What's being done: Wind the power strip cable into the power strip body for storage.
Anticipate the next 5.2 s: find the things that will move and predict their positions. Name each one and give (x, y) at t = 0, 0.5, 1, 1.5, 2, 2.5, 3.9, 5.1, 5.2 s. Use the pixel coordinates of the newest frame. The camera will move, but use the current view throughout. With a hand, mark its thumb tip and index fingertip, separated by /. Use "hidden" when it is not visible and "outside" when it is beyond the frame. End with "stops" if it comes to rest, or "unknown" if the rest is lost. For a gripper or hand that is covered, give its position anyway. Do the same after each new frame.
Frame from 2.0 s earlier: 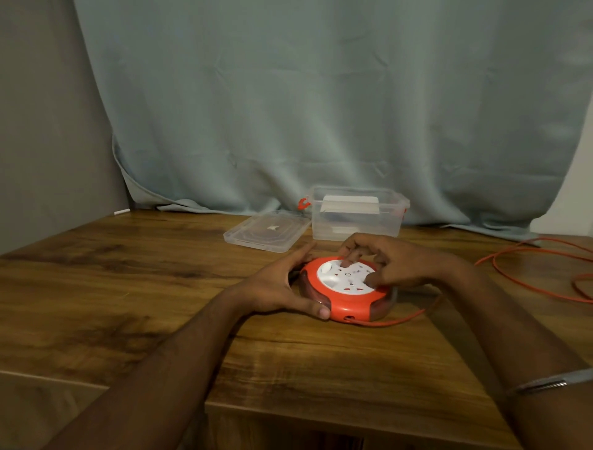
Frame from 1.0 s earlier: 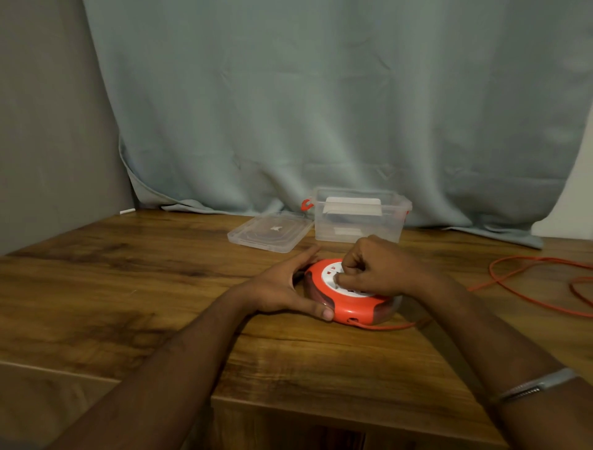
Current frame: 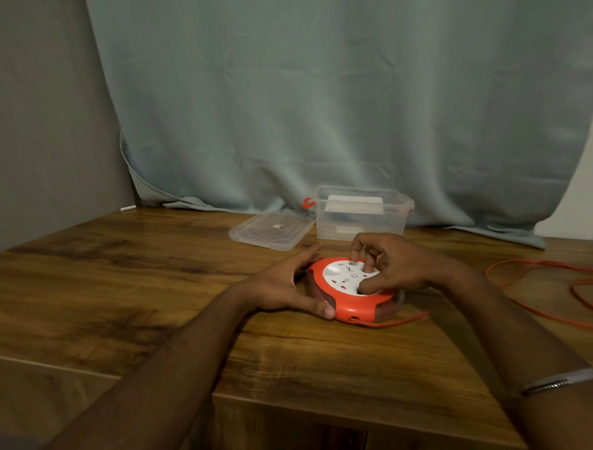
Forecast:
round orange and white power strip reel: (354, 288) (354, 287) (354, 288) (354, 288) (356, 289) (355, 289) (353, 280) (355, 276) (355, 276)
left hand: (331, 320)/(324, 244) (331, 319)/(323, 244) (330, 318)/(324, 244) (331, 320)/(324, 245) (330, 320)/(324, 245) (331, 319)/(326, 246) (333, 310)/(326, 248) (334, 300)/(330, 243) (334, 301)/(331, 243)
right hand: (358, 291)/(356, 267) (334, 276)/(375, 279) (380, 283)/(350, 254) (357, 293)/(363, 275) (341, 282)/(372, 282) (375, 285)/(348, 266) (333, 266)/(366, 266) (345, 271)/(377, 269) (341, 266)/(376, 269)

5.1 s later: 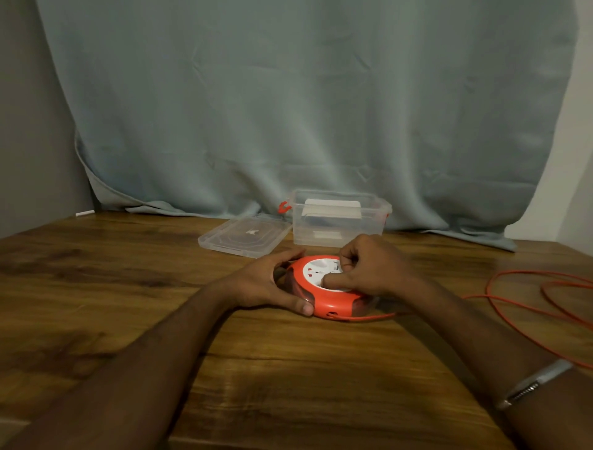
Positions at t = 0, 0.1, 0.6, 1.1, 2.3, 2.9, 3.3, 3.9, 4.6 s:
right hand: (322, 280)/(355, 277) (317, 275)/(354, 277) (352, 287)/(333, 260) (337, 294)/(343, 271) (356, 285)/(339, 262) (342, 293)/(347, 260) (328, 287)/(361, 279) (339, 274)/(339, 265) (329, 288)/(354, 280)

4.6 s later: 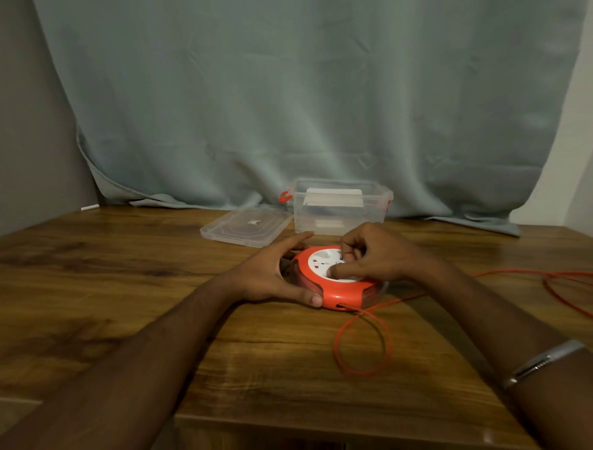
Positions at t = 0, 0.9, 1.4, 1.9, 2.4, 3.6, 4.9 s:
right hand: (329, 274)/(354, 266) (338, 261)/(337, 252) (347, 278)/(343, 246) (326, 268)/(359, 269) (333, 258)/(340, 254) (334, 274)/(355, 249) (357, 277)/(335, 227)

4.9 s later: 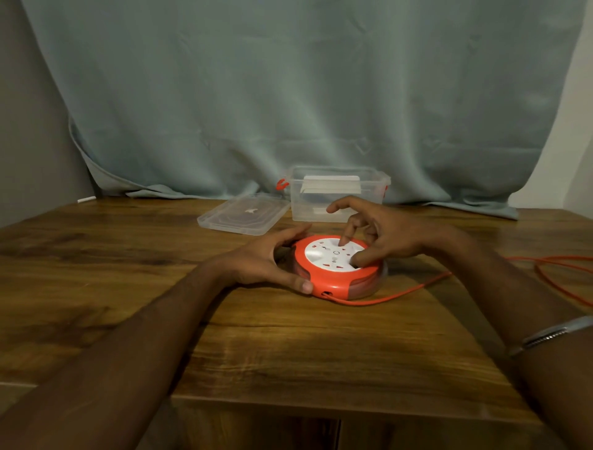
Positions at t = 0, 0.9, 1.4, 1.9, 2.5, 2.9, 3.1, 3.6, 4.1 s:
right hand: (353, 262)/(331, 213) (331, 261)/(367, 251) (315, 247)/(345, 248) (353, 260)/(331, 235) (331, 260)/(359, 255) (319, 253)/(354, 261) (328, 250)/(342, 252) (360, 269)/(335, 243) (345, 273)/(352, 252)

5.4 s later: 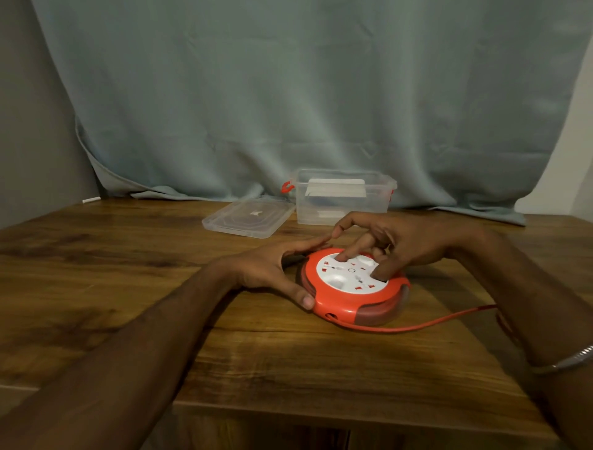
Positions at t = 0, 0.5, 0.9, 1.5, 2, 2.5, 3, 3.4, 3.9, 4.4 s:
round orange and white power strip reel: (353, 282) (351, 283) (346, 275) (346, 271) (351, 272) (362, 268) (348, 263) (340, 270) stops
left hand: (312, 310)/(332, 238) (309, 310)/(330, 241) (307, 308)/(326, 242) (316, 306)/(320, 241) (315, 302)/(318, 236) (320, 301)/(332, 257) (313, 298)/(316, 238) (310, 306)/(323, 240) stops
right hand: (377, 278)/(338, 242) (374, 281)/(348, 230) (365, 279)/(351, 227) (346, 275)/(362, 252) (355, 274)/(374, 254) (339, 258)/(372, 257) (350, 269)/(357, 245) (341, 273)/(361, 250) (324, 254)/(352, 252) (357, 273)/(341, 246)

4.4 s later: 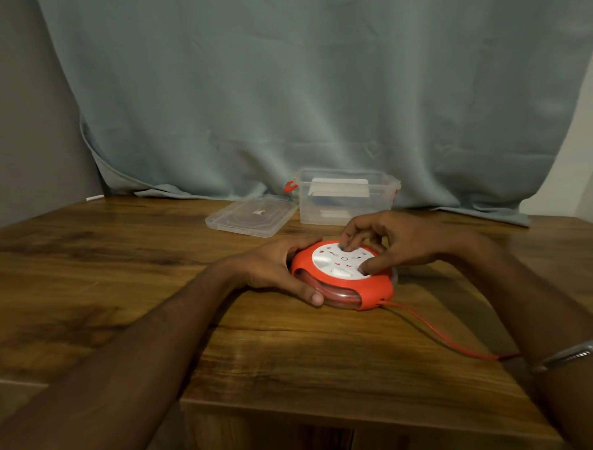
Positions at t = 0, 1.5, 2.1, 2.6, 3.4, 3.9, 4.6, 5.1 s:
right hand: (361, 273)/(345, 245) (358, 279)/(346, 236) (328, 263)/(372, 267) (370, 276)/(349, 246) (340, 274)/(383, 267) (376, 274)/(359, 243) (352, 275)/(371, 250) (330, 266)/(358, 263)

